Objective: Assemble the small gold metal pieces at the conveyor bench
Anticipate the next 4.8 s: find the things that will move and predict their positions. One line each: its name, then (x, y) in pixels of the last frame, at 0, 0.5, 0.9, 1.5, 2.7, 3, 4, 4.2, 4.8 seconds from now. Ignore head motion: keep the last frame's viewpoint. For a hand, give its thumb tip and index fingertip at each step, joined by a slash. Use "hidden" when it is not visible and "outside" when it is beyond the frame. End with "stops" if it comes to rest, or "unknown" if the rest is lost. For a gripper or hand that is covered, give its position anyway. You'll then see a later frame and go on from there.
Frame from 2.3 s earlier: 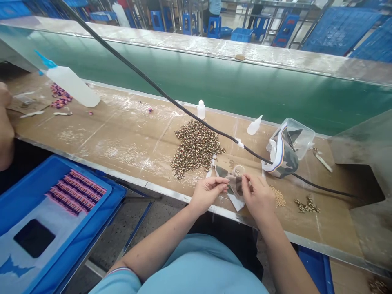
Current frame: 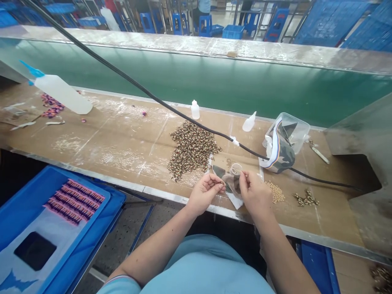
thin wooden applicator stick: (238, 173) (234, 183) (231, 183) (236, 182) (239, 182) (241, 175) (250, 190) stops
small gold metal piece: (224, 184) (222, 182) (222, 183) (223, 183) (224, 185) (223, 188) (234, 193) stops
left hand: (226, 185)/(220, 183) (223, 183)/(218, 182) (224, 183)/(219, 182) (224, 184)/(218, 183) (224, 186)/(219, 185) (224, 188)/(219, 186) (235, 194)/(228, 193) stops
right hand: (241, 174)/(239, 175) (247, 185)/(243, 186) (240, 185)/(237, 186) (247, 185)/(243, 185) (248, 184)/(245, 186) (246, 177)/(244, 177) (277, 205)/(272, 207) (275, 203)/(271, 205) (271, 200)/(266, 200)

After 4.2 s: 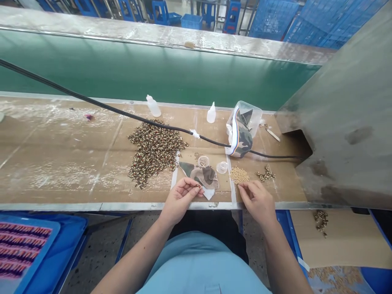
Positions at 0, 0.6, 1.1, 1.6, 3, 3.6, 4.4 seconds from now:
tiny beige bead insert: hidden hidden hidden (223, 184) (211, 187) stops
right hand: (241, 186)/(239, 188) (237, 184)/(235, 184) (235, 183)/(234, 185) (225, 184)/(223, 187) (214, 187)/(212, 189) stops

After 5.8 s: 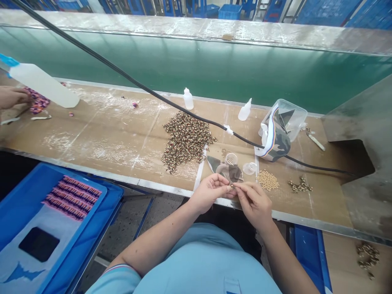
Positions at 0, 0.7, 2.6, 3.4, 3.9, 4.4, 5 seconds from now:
small gold metal piece: hidden hidden hidden (199, 161) (198, 161) (221, 171) (219, 170)
left hand: (235, 188)/(227, 184) (234, 188)/(227, 186) (197, 165)/(200, 164) (197, 163)/(201, 163) (194, 165)/(197, 165) (223, 174)/(219, 170) (221, 171)/(217, 171)

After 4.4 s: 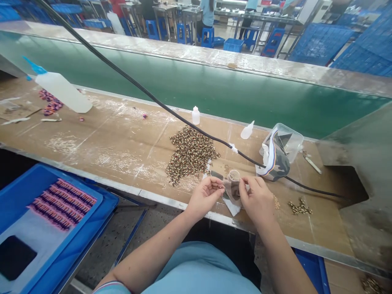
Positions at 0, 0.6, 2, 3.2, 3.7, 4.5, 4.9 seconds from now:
thin wooden applicator stick: (238, 180) (233, 183) (237, 184) (232, 188) (232, 187) (239, 181) (248, 197)
right hand: (242, 179)/(240, 182) (243, 180)/(241, 182) (246, 187)/(244, 190) (241, 189)/(240, 191) (240, 189)/(239, 191) (243, 183)/(241, 183) (267, 204)/(264, 206)

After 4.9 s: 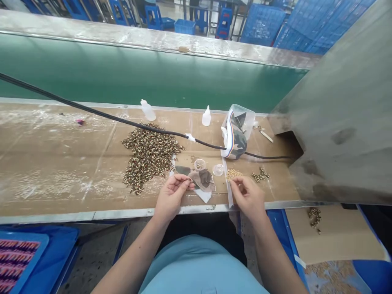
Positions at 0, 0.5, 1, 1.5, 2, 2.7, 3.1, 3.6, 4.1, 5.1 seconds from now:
small gold metal piece: (190, 180) (199, 187) (199, 189) stops
tiny beige bead insert: hidden hidden hidden hidden (231, 184) (208, 187) (207, 189) (206, 190) (205, 189) hidden
left hand: (191, 181)/(187, 180) (200, 188)/(196, 187) (201, 189)/(196, 189) (200, 190)/(197, 190) stops
right hand: (231, 182)/(230, 185) (236, 187)/(235, 189) (236, 188)/(232, 189) (235, 188)/(233, 189) (232, 186)/(231, 188) (212, 188)/(209, 189) (211, 190)/(208, 190) (210, 191)/(208, 191) stops

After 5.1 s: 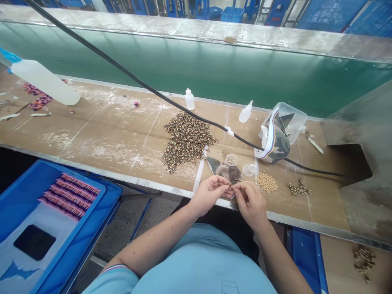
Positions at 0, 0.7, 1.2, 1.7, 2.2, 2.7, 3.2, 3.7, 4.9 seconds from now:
left hand: (234, 185)/(228, 186) (236, 188)/(228, 187) (234, 189)/(228, 187) (235, 188)/(227, 187) (231, 191)/(228, 190) (231, 193)/(227, 192) (234, 196)/(233, 194) (191, 162)/(195, 163) (223, 168)/(220, 168)
right hand: (236, 189)/(234, 190) (237, 190)/(233, 189) (237, 191)/(231, 191) (236, 189)/(233, 191) (235, 193)/(233, 193) (235, 196)/(231, 193) (283, 189)/(281, 192) unknown

